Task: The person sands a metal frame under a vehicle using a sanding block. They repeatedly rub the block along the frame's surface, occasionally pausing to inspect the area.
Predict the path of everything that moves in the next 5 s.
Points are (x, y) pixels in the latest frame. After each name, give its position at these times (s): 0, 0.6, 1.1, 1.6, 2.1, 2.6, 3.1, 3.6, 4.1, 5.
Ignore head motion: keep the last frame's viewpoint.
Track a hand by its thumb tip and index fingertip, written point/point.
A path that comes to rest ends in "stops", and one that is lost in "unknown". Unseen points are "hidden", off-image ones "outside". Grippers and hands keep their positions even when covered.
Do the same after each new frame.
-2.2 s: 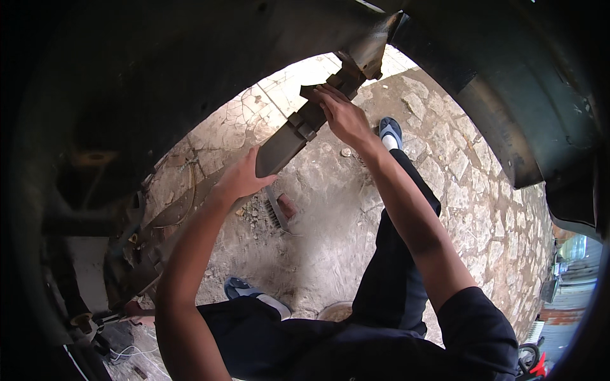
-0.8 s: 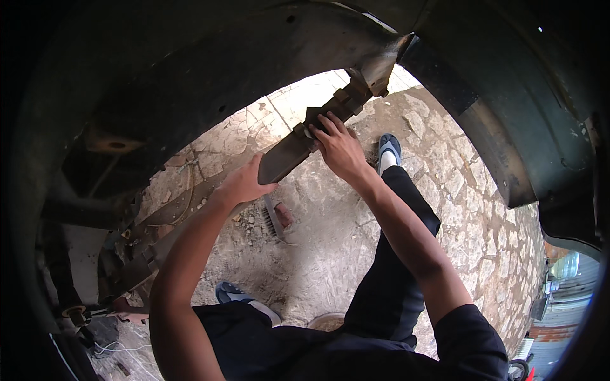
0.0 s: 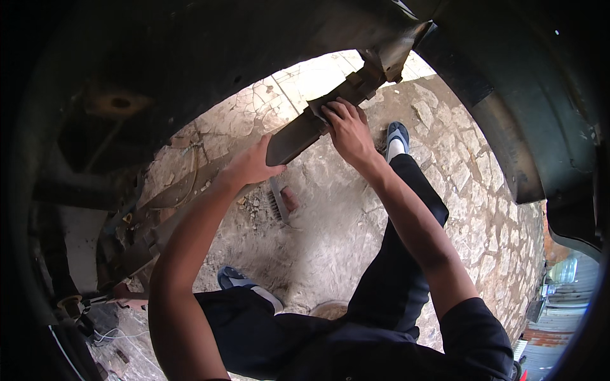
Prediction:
dark sandpaper piece: (324, 106) (328, 102) (320, 104) (325, 100) (323, 101) (333, 96) (328, 101) (323, 106) (330, 106) (336, 100)
left hand: (281, 168)/(266, 135) (280, 168)/(263, 134) (276, 168)/(262, 135) (271, 168)/(260, 137) (269, 169)/(259, 140) (269, 168)/(257, 139) (276, 167)/(261, 135) (281, 169)/(264, 134) stops
right hand: (328, 125)/(325, 105) (320, 125)/(322, 104) (317, 122)/(319, 104) (318, 122)/(318, 107) (320, 116)/(321, 105) (326, 118)/(323, 105) (327, 121)/(323, 102) (334, 120)/(326, 104) (339, 117)/(330, 101) (340, 118)/(331, 102)

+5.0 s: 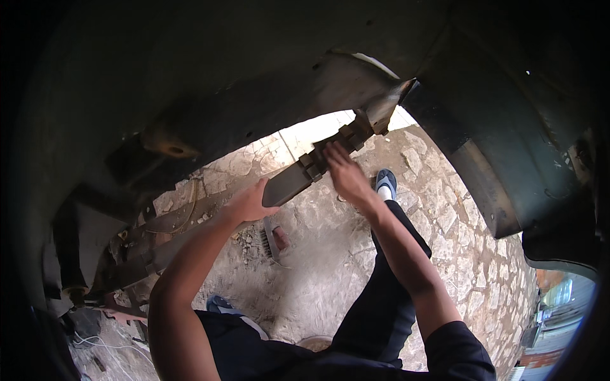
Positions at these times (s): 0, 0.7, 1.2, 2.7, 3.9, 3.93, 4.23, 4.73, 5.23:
right hand: (332, 168)/(325, 152) (327, 168)/(321, 153) (332, 165)/(326, 150) (321, 180)/(324, 155) (320, 190)/(325, 152) (317, 194)/(322, 155) (322, 194)/(318, 155) (327, 191)/(318, 156) (326, 188)/(317, 154)

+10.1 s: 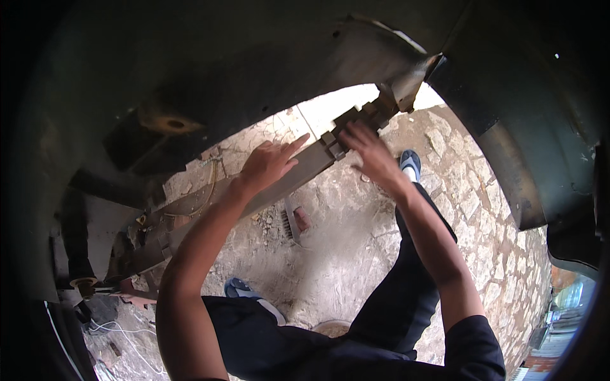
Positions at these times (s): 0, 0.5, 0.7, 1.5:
left hand: (294, 162)/(305, 134) (296, 156)/(318, 133) (291, 171)/(312, 148) (300, 189)/(290, 144)

